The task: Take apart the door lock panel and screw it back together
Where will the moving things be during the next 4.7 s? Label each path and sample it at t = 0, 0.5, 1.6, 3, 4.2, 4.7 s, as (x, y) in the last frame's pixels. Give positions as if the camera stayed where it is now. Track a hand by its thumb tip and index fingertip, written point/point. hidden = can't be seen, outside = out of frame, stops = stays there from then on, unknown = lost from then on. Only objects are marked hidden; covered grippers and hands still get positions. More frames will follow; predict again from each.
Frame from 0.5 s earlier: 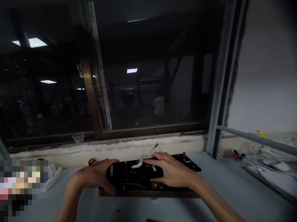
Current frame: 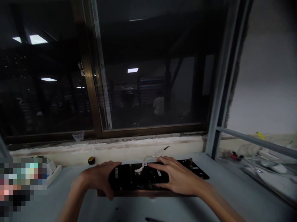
left hand: (110, 199)/(123, 165) (110, 201)/(121, 173) (134, 169)/(135, 173) (132, 173)/(134, 175) (111, 161)/(114, 171) unknown
right hand: (157, 187)/(147, 164) (157, 190)/(150, 165) (157, 189)/(149, 166) (185, 171)/(182, 167) (180, 158)/(184, 169) (181, 159)/(182, 169)

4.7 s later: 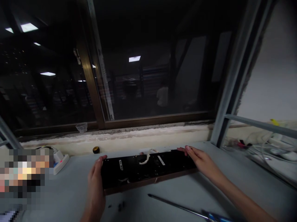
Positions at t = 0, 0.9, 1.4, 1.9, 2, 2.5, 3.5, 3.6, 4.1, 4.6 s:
right hand: (184, 147)/(185, 157) (188, 149)/(184, 155) (187, 152)/(187, 158) (186, 153)/(181, 155) (186, 153)/(181, 155) (191, 154)/(186, 151) (193, 158)/(186, 149) (195, 159)/(187, 149) (193, 158)/(189, 149) (193, 163)/(189, 150)

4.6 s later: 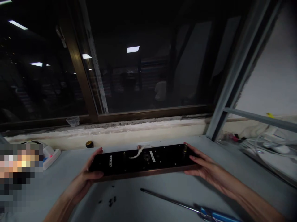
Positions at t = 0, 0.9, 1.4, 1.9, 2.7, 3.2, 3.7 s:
blue-handled screwdriver: (193, 208) (193, 208) hidden hidden (174, 197) (174, 195) hidden
small black screw: (113, 186) (113, 186) hidden hidden (117, 186) (119, 188) (120, 187)
left hand: (101, 171)/(101, 150) (102, 170)/(106, 169) (108, 190)/(111, 200) (109, 186)/(114, 192) (113, 186)/(113, 186) (118, 187)/(117, 192) (120, 186)/(121, 188)
right hand: (187, 158)/(184, 144) (200, 191)/(193, 181) unknown

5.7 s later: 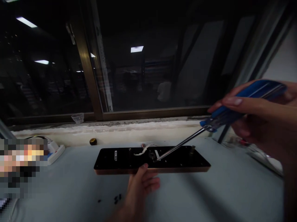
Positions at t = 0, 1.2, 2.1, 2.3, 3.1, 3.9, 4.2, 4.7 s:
blue-handled screwdriver: (209, 126) (180, 131) (171, 121) (169, 124) (149, 124) (158, 122) (150, 122) (196, 92)
small black screw: (158, 160) (151, 162) (152, 163) (154, 163) (154, 163) (152, 163) (152, 163) hidden
left hand: (145, 164)/(148, 169) (145, 167)/(146, 169) (146, 166)/(150, 162) (146, 166)/(150, 164) (154, 157)/(158, 156) (156, 142)/(152, 131) (152, 152)/(150, 156) (141, 153)/(143, 154)
right hand: (221, 98)/(227, 99) (191, 116)/(185, 110) (169, 105)/(175, 106) (166, 108)/(171, 107) (150, 140)/(143, 133) (147, 128)/(144, 124) (143, 131)/(148, 134) (176, 112)/(181, 112)

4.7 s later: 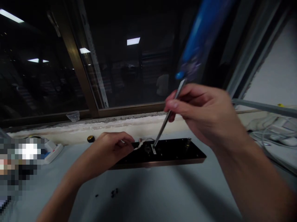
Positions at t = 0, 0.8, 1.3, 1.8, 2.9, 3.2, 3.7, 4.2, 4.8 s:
blue-handled screwdriver: (183, 80) hidden (273, 102) hidden hidden hidden (220, 95) (177, 112) (168, 111)
small black screw: (97, 195) hidden hidden (138, 95) (133, 108) (137, 113) (164, 143) (163, 154) (162, 154)
left hand: (132, 148)/(136, 149) (96, 196)/(101, 201) (102, 171)/(102, 174) (132, 95)/(129, 97) (129, 108)/(133, 107) (135, 111)/(138, 113) (154, 137)/(159, 147) (122, 116)/(124, 120) (146, 146)/(148, 140)

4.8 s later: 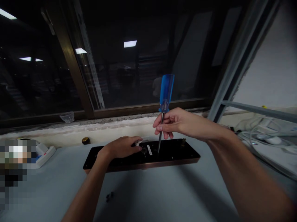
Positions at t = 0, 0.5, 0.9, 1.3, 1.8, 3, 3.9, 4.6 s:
blue-handled screwdriver: (163, 112) (171, 115) (165, 115) (165, 113) (169, 114) (218, 97) hidden hidden
small black screw: (112, 194) (112, 194) (112, 194) (112, 194) (112, 194) (112, 194) hidden (130, 150)
left hand: (142, 147)/(144, 141) (141, 148)/(143, 140) (142, 147)/(143, 140) (142, 146)/(143, 141) (143, 147)/(142, 140) (136, 140)/(138, 133) (108, 191)/(113, 201) (127, 152)/(127, 155)
right hand: (155, 130)/(155, 130) (162, 134)/(153, 129) (158, 135)/(161, 136) (153, 133)/(155, 130) (151, 132)/(162, 131) (185, 95)/(188, 98) unknown

